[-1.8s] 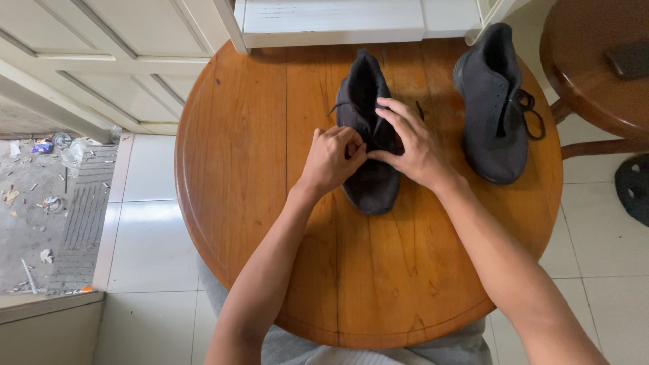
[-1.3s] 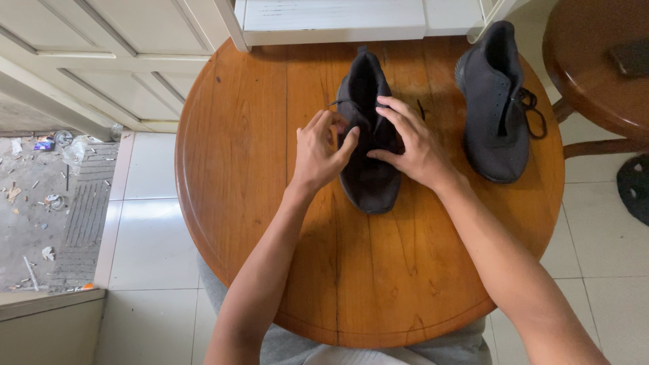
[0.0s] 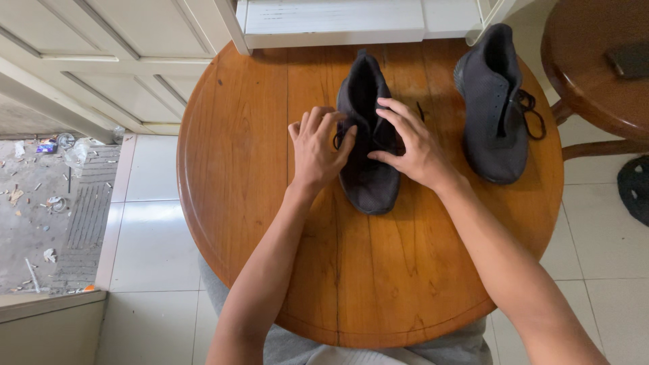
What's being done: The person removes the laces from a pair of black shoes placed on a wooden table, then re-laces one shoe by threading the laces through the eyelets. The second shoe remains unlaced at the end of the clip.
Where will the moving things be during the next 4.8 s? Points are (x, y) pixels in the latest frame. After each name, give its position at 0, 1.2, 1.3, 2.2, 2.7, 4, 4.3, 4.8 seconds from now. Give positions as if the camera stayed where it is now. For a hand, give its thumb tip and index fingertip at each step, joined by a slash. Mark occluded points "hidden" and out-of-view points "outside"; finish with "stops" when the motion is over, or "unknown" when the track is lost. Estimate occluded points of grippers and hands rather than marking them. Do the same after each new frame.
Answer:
black shoelace: (361, 138) (355, 140) (353, 140) (350, 134) (373, 151) (373, 151) (373, 151) (374, 144)
left hand: (351, 131)/(343, 119) (327, 125)/(324, 123) (323, 123)/(320, 121) (285, 124)/(281, 126) (350, 151)/(345, 141) (348, 105)/(344, 103) (346, 124)/(341, 104) (383, 182)/(363, 103)
right hand: (371, 157)/(377, 110) (370, 158)/(377, 110) (369, 158)/(378, 110) (370, 158)/(379, 110) (383, 153)/(392, 142) (391, 113)/(391, 106) (406, 110)/(420, 93) (378, 138)/(381, 132)

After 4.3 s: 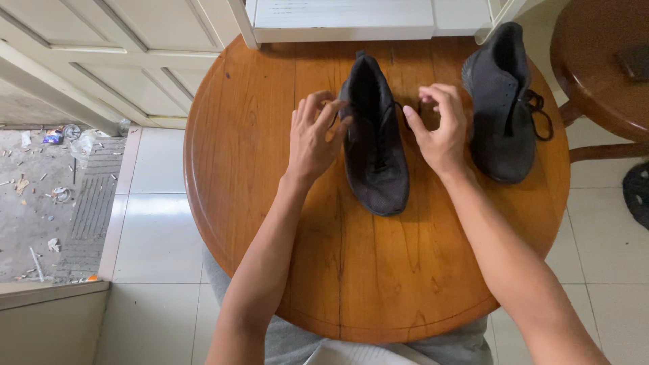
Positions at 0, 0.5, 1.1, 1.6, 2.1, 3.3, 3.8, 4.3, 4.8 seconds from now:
black shoelace: (380, 148) (377, 141) (378, 147) (385, 138) (389, 136) (404, 131) (405, 126) (375, 143) (372, 146)
left hand: (349, 122)/(344, 102) (385, 180)/(366, 101) (387, 181)/(366, 103) (386, 182)/(366, 104) (386, 181)/(366, 103) (385, 185)/(367, 104) (375, 143)/(375, 118) (359, 141)/(371, 128) (358, 159)/(365, 153)
right hand: (409, 109)/(423, 92) (381, 136)/(383, 131) (381, 157)/(385, 153) (387, 134)/(389, 122) (402, 141)/(389, 121) (460, 102)/(468, 104) (459, 102)/(471, 94) (379, 164)/(383, 112) (375, 165)/(380, 116)

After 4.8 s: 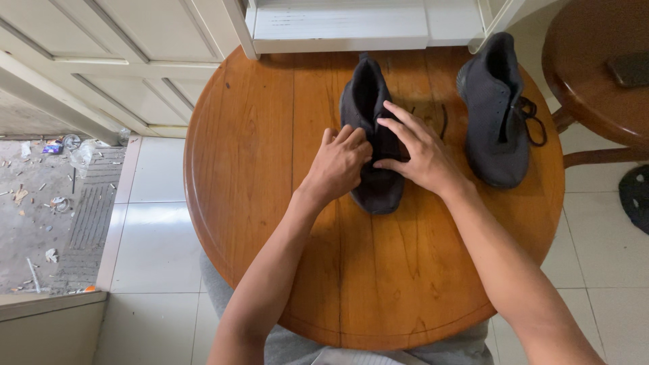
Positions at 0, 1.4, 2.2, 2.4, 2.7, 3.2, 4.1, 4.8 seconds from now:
black sneaker: (372, 135) (370, 134) (370, 134) (372, 134) (371, 133) (370, 131) (367, 137) (369, 157)
black shoelace: (372, 148) (360, 143) (362, 145) (356, 146) (350, 142) (351, 138) (370, 168) (370, 168)
left hand: (359, 162)/(366, 155) (326, 133)/(321, 137) (355, 137)/(352, 137) (336, 129)/(333, 130) (306, 117)/(303, 119) (283, 114)/(280, 116) (353, 127)/(352, 123) (337, 119)/(332, 118)
right hand: (375, 168)/(379, 119) (375, 168)/(377, 120) (377, 167)/(377, 119) (377, 168)/(378, 119) (376, 167)/(378, 118) (376, 166)/(377, 118) (386, 129)/(390, 123) (393, 120)/(403, 109)

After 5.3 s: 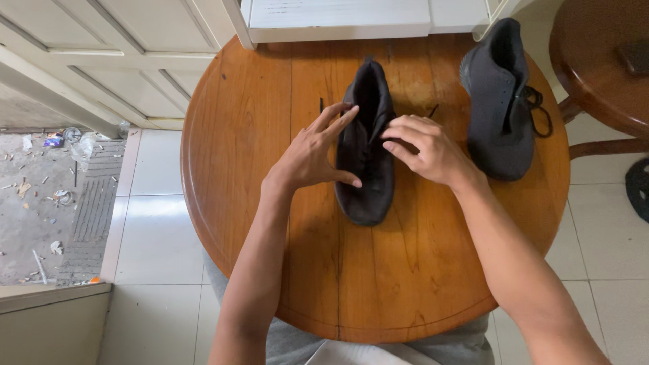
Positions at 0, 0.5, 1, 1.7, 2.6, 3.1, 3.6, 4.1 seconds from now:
black sneaker: (366, 142) (369, 123) (367, 122) (369, 122) (368, 123) (369, 124) (370, 121) (376, 122)
black shoelace: (367, 157) (374, 137) (377, 140) (385, 133) (384, 133) (402, 122) (413, 118) (415, 122)
left hand: (359, 190)/(357, 105) (382, 174)/(370, 101) (382, 171)/(371, 102) (382, 172)/(368, 99) (382, 174)/(368, 101) (382, 176)/(368, 101) (385, 173)/(370, 100) (370, 136)/(376, 124)
right hand: (385, 147)/(387, 138) (386, 139)/(379, 133) (381, 145)/(384, 143) (392, 133)/(396, 121) (390, 132)/(396, 130) (471, 90)/(463, 87) (506, 76)/(505, 60) (422, 119)/(441, 95)

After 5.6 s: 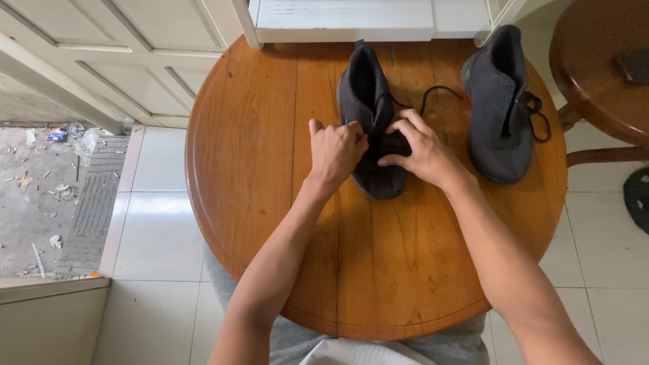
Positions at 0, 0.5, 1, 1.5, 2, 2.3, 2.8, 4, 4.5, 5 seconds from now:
black sneaker: (370, 122) (371, 122) (371, 121) (370, 122) (364, 121) (365, 121) (365, 121) (366, 131) (369, 153) (369, 147)
black shoelace: (374, 138) (362, 134) (370, 138) (356, 133) (355, 137) (358, 141) (348, 147) (367, 167) stops
left hand: (366, 137)/(357, 142) (322, 120)/(319, 127) (364, 132)/(363, 122) (314, 103)/(316, 105) (339, 123)/(342, 113) (346, 132)/(353, 132) (248, 99)/(252, 101) (351, 116)/(353, 115) (358, 122)/(353, 117) (350, 198)/(364, 121)
right hand: (378, 165)/(390, 133) (380, 166)/(393, 134) (381, 167)/(376, 111) (379, 168)/(375, 111) (368, 169)/(369, 111) (368, 170)/(369, 111) (368, 170)/(370, 111) (385, 122)/(393, 117) (382, 132)/(389, 124) (384, 169)/(389, 150)

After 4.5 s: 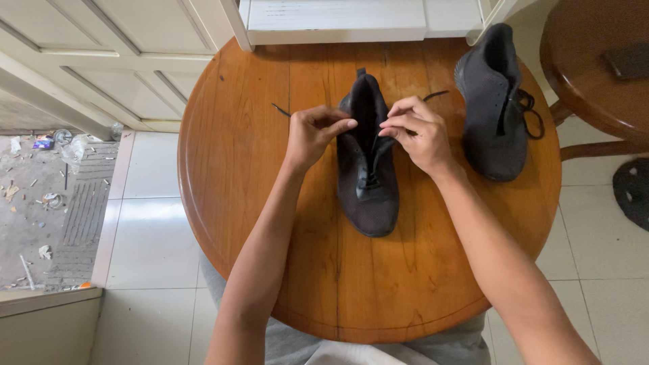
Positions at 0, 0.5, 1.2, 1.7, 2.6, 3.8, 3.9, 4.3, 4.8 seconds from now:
black sneaker: (366, 153) (366, 147) (364, 118) stops
black shoelace: (369, 177) (369, 177) (371, 136) (371, 134) (371, 137) (375, 136) (379, 135) (406, 121) (380, 131)
left hand: (354, 121)/(349, 117) (348, 199)/(360, 120) (366, 171)/(354, 101) (368, 172)/(359, 101) stops
right hand: (379, 131)/(386, 124) (381, 168)/(386, 150) (377, 143)/(372, 137) (375, 145)/(380, 145) (383, 157)/(386, 146) (379, 142)/(383, 137) (381, 138)/(388, 135) (450, 106)/(457, 110) (383, 141)/(385, 130)

